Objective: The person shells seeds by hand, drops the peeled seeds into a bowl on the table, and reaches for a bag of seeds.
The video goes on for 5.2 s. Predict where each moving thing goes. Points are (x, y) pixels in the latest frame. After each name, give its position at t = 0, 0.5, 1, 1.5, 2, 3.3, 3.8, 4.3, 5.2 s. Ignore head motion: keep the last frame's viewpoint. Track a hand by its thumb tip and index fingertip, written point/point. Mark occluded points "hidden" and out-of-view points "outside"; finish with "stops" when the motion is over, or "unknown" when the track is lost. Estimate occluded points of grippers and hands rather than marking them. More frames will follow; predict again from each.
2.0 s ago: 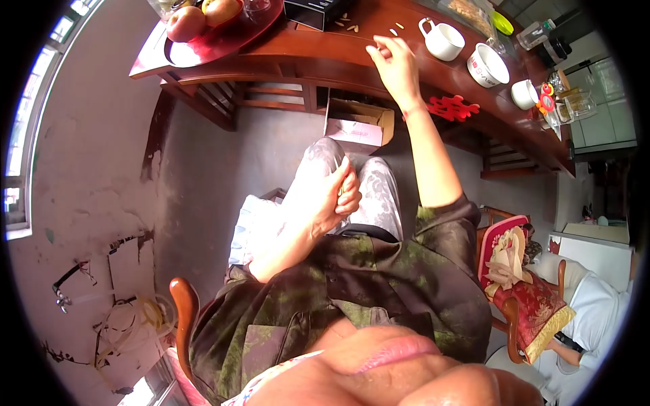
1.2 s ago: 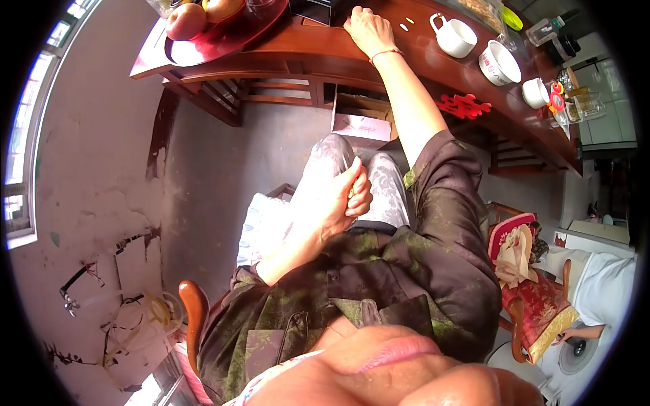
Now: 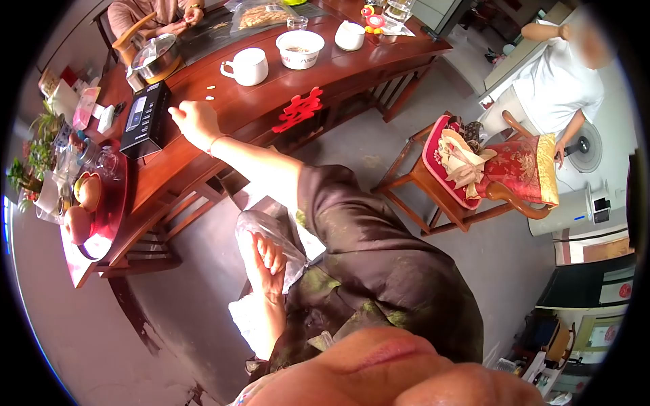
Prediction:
left hand: (245, 234)/(260, 250) (251, 239)/(267, 256) (309, 255)/(314, 249) (330, 263)/(328, 251) (327, 256)/(321, 253) (292, 262)/(294, 257) (298, 262)/(300, 260) (299, 266)/(300, 266) (292, 264)/(293, 262)
right hand: (173, 111)/(183, 118) (305, 213)/(313, 229) (326, 218)/(320, 226) (324, 218)/(316, 225) (319, 228)/(309, 236) (307, 261)/(308, 264) (313, 257)/(317, 261) (316, 260)/(323, 265) (309, 267)/(311, 270)

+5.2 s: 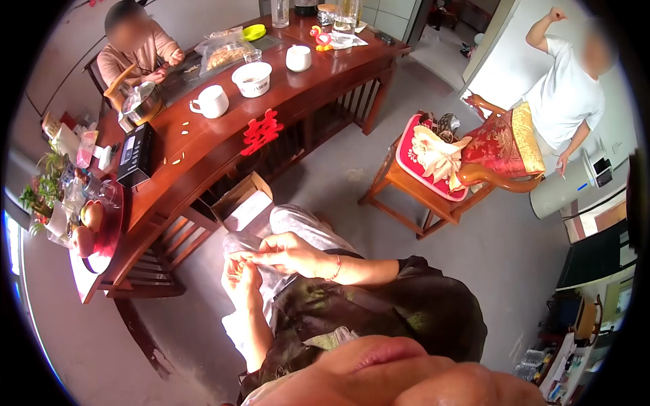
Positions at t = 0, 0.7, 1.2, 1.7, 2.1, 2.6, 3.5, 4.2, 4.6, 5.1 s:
left hand: (246, 259)/(249, 257) (246, 257)/(249, 255) (244, 256)/(246, 257) (248, 255)/(251, 252) (236, 258)/(241, 255) (229, 269)/(238, 273) (232, 253)/(245, 266) (229, 253)/(243, 272) (231, 251)/(245, 270) (247, 246)/(260, 241)
right hand: (258, 258)/(261, 263) (256, 258)/(254, 262) (256, 257)/(257, 262) (260, 252)/(253, 256) (259, 255)/(251, 260) (266, 243)/(257, 249) (267, 238)/(260, 245) (265, 241)/(255, 242) (275, 221)/(269, 226) (283, 191)/(254, 200)

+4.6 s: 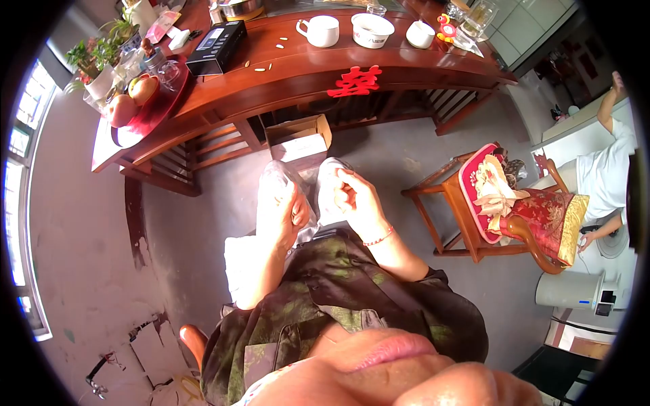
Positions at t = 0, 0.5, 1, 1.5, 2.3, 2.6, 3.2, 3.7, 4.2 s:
left hand: (287, 182)/(292, 207) (306, 185)/(320, 186) (329, 183)/(333, 175) (325, 186)/(326, 184) (299, 186)/(305, 185) (299, 190)/(303, 193) (304, 193)/(305, 195) (309, 199)/(309, 201) (309, 196)/(311, 195)
right hand: (344, 174)/(335, 175) (369, 150)/(334, 144) (361, 157)/(323, 152) (346, 165)/(318, 161) (316, 189)/(312, 193) (316, 191)/(316, 197) (316, 194)/(316, 200) (319, 198)/(320, 205) (321, 197)/(324, 206)

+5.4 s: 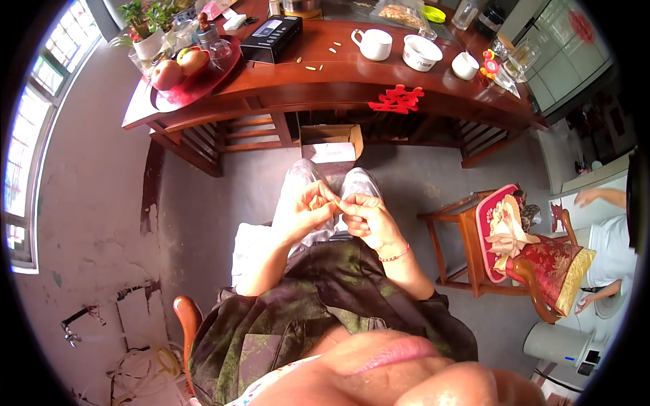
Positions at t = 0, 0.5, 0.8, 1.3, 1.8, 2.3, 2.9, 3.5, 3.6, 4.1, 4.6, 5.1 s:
left hand: (334, 203)/(332, 202) (332, 204)/(328, 204) (330, 196)/(326, 197) (338, 193)/(337, 193) (343, 198)/(342, 195) (340, 198)/(339, 194) (336, 198)/(342, 187) (330, 198)/(338, 198) (329, 196)/(336, 198) (312, 183)/(317, 196) (315, 183)/(320, 199) (318, 183)/(322, 201)
right hand: (345, 202)/(345, 208) (343, 205)/(341, 211) (338, 204)/(336, 201) (347, 196)/(342, 198) (355, 194)/(347, 197) (353, 192)/(342, 197) (350, 200)/(343, 205) (344, 206)/(336, 212) (343, 205)/(336, 213) (370, 183)/(357, 186) (374, 195)/(366, 174) (367, 187)/(359, 172)

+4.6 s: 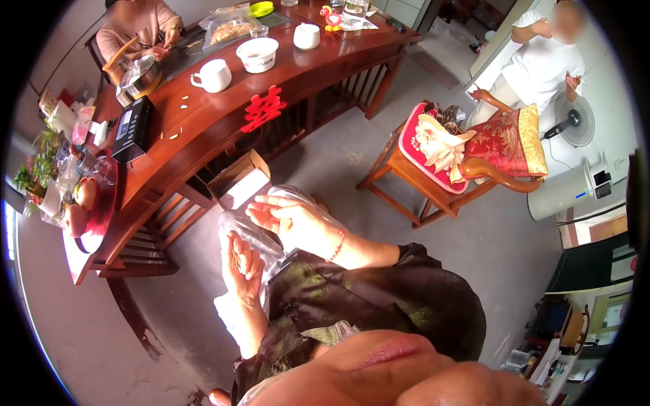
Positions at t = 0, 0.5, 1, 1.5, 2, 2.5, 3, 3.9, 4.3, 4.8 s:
small bunch of pale seeds: (284, 222) (281, 226) (277, 223) (257, 205) hidden hidden hidden hidden hidden hidden
handful of yellowish seed shells: hidden hidden hidden (245, 244) (236, 243) (226, 250) (232, 255) (233, 251) hidden hidden
single pale seed: hidden hidden hidden (268, 218) (254, 223) (245, 231) (246, 236) (247, 235) (247, 239) (251, 241)
left hand: (224, 238)/(236, 248) (227, 236)/(240, 249) (240, 234)/(251, 236) (261, 230)/(257, 220) (244, 228)/(247, 228) (239, 235)/(241, 232) (244, 243)/(247, 237) (245, 238)/(246, 238) (244, 241)/(247, 241) (249, 245)/(249, 242)
right hand: (276, 213)/(259, 200) (269, 210)/(254, 202) (268, 197)/(249, 195) (273, 176)/(241, 180) (254, 199)/(242, 205) (251, 235)/(255, 237) (252, 235)/(258, 241) (256, 235)/(261, 239) (255, 240)/(261, 245) (258, 243)/(267, 248)

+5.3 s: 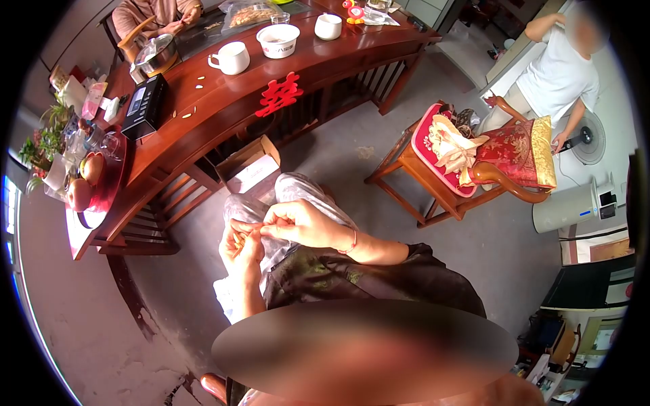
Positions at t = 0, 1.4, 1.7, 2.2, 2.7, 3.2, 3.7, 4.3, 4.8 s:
handful of yellowish seed shells: hidden hidden hidden (238, 231) (248, 227) (254, 225) (245, 225) (242, 224) hidden
single pale seed: (258, 228) (255, 215) (256, 214) (256, 205) (264, 205) (266, 206) (260, 206) (261, 204) hidden
left hand: (255, 228)/(253, 231) (252, 222)/(251, 220) (253, 223)/(251, 219) (256, 215)/(253, 206) (264, 214)/(259, 204) (266, 215)/(262, 202) (261, 211)/(258, 201) (257, 213)/(260, 204) (246, 208)/(257, 213)
right hand: (266, 232)/(270, 235) (261, 222)/(260, 229) (262, 219)/(258, 227) (266, 204)/(258, 214) (274, 199)/(261, 208) (273, 198)/(262, 210) (268, 203)/(261, 212) (264, 212)/(261, 211) (268, 201)/(260, 199)

